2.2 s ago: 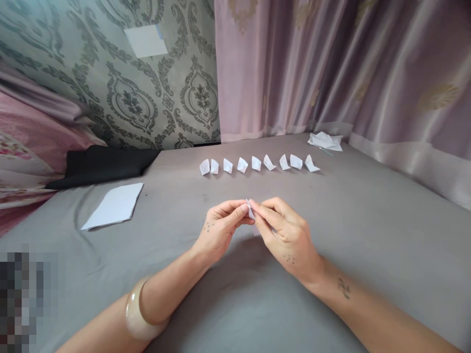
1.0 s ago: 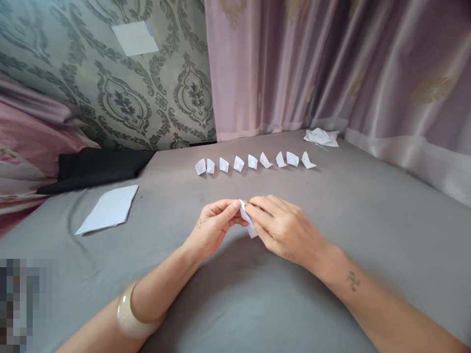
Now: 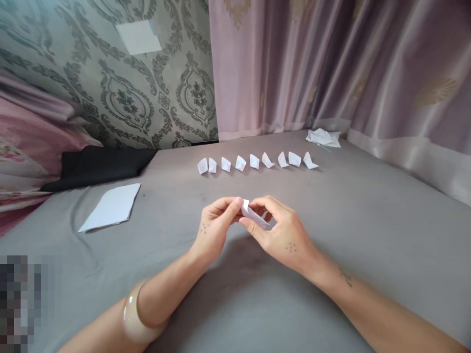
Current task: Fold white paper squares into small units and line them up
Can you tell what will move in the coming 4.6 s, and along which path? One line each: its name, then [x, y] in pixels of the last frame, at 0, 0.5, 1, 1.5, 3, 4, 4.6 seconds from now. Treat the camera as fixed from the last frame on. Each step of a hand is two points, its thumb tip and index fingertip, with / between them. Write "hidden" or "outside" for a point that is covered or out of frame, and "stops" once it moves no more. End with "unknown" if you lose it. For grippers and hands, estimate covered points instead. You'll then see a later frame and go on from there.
folded white paper: [255, 215] [252, 214] [250, 218] [249, 215] [252, 236] [251, 228] [260, 220]
left hand: [241, 201]/[246, 209] [249, 207]/[248, 208] [244, 202]/[245, 208] [246, 205]/[248, 205] [245, 205]/[238, 219] [238, 199]/[242, 215] [254, 216]/[255, 221]
right hand: [246, 219]/[249, 212] [251, 212]/[247, 213] [254, 212]/[246, 209] [256, 212]/[244, 201] [243, 210]/[246, 221] [249, 204]/[250, 215] [261, 196]/[261, 206]

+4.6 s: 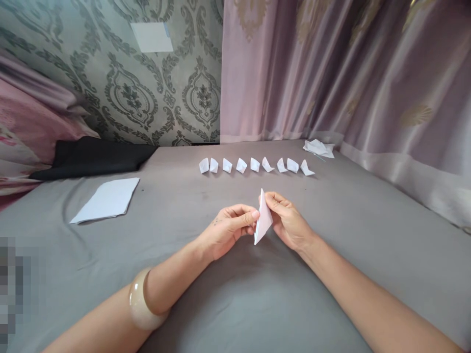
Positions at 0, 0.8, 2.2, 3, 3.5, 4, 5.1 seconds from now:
folded white paper: [263, 218] [261, 214] [242, 217] [241, 221] [246, 223] [257, 220] [249, 221]
left hand: [259, 214]/[258, 219] [257, 212]/[256, 217] [242, 217]/[245, 207] [247, 217]/[251, 207] [247, 217]/[242, 207] [247, 213]/[254, 203] [250, 207]/[252, 218]
right hand: [266, 195]/[264, 205] [265, 195]/[265, 206] [257, 217]/[256, 226] [258, 219]/[254, 218] [256, 206]/[249, 208] [263, 206]/[261, 214] [252, 215]/[249, 222]

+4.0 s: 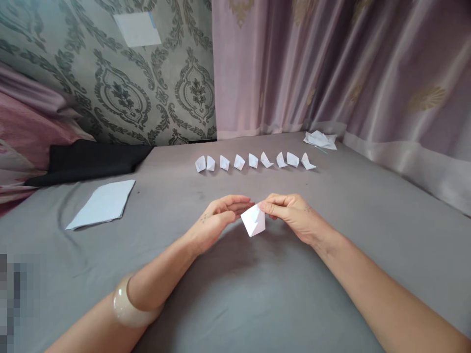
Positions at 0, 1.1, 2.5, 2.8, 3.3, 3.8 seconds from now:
folded white paper: [254, 220] [246, 221] [254, 213] [249, 214] [247, 207] [245, 208]
left hand: [244, 213]/[252, 202] [247, 206]/[249, 218] [247, 204]/[245, 218] [247, 206]/[239, 219] [246, 209]/[247, 213] [246, 203]/[247, 205]
right hand: [260, 205]/[259, 213] [249, 215]/[247, 222] [248, 221]/[248, 222] [249, 214]/[247, 218] [249, 210]/[252, 198] [249, 206]/[246, 203]

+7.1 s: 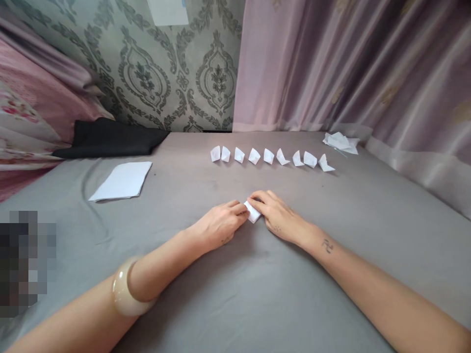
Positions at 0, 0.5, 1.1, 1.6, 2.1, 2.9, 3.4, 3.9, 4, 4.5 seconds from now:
left hand: [235, 220]/[249, 222] [237, 218]/[252, 217] [244, 212]/[245, 210] [243, 211]/[244, 214] [242, 205]/[241, 213] [243, 205]/[241, 211] [244, 205]/[240, 212] [243, 205]/[250, 202] [245, 205]/[253, 208] [246, 214]/[249, 216]
right hand: [267, 212]/[244, 206] [272, 212]/[251, 207] [258, 212]/[252, 213] [259, 214]/[251, 213] [261, 204]/[258, 211] [258, 204]/[261, 212] [259, 203]/[263, 212] [260, 204]/[265, 211] [262, 204]/[266, 209] [263, 213]/[247, 209]

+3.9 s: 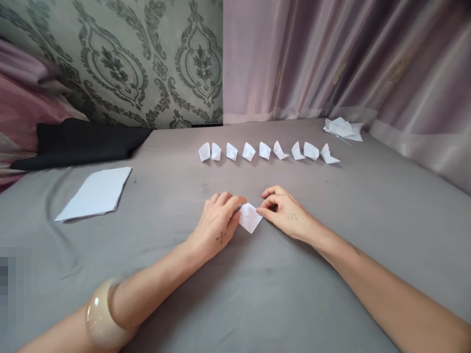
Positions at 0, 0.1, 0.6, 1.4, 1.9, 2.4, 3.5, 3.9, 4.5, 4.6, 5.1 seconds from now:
folded white paper: [250, 218] [250, 218] [249, 218] [246, 218] [252, 223] [263, 232] [244, 207] stops
left hand: [238, 212]/[246, 208] [240, 213]/[250, 214] [241, 223]/[246, 223] [227, 223]/[233, 228] [222, 215]/[234, 217] [226, 216]/[237, 209] [235, 212]/[236, 214] [237, 222]/[238, 224] [236, 212]/[233, 217] [236, 211]/[233, 216] [235, 210]/[229, 218]
right hand: [258, 208]/[264, 216] [260, 208]/[264, 214] [261, 221]/[242, 217] [249, 208]/[245, 213] [256, 215]/[250, 214] [262, 218]/[260, 223] [262, 212]/[251, 211] [257, 222]/[251, 224] [255, 211]/[255, 221] [255, 210]/[256, 221] [253, 210]/[260, 221]

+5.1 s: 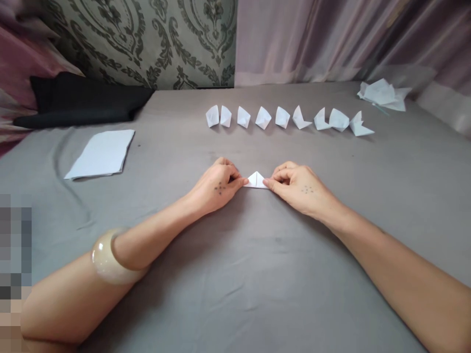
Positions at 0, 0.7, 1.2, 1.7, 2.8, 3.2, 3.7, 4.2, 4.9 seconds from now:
folded white paper: [256, 181] [256, 182] [250, 181] [253, 181] [267, 182] [272, 190] [265, 173] stops
left hand: [246, 180]/[238, 188] [245, 179]/[238, 184] [233, 172]/[241, 174] [258, 204]/[249, 190] [258, 181]/[257, 190] [272, 193]/[264, 203] [265, 178]/[255, 194] [264, 179]/[257, 194] [259, 179]/[257, 177]
right hand: [265, 181]/[272, 193] [268, 182]/[272, 181] [274, 190]/[248, 184] [263, 197]/[252, 179] [272, 178]/[266, 179] [272, 178]/[263, 185] [265, 181]/[259, 188] [269, 180]/[263, 186] [264, 183]/[256, 177]

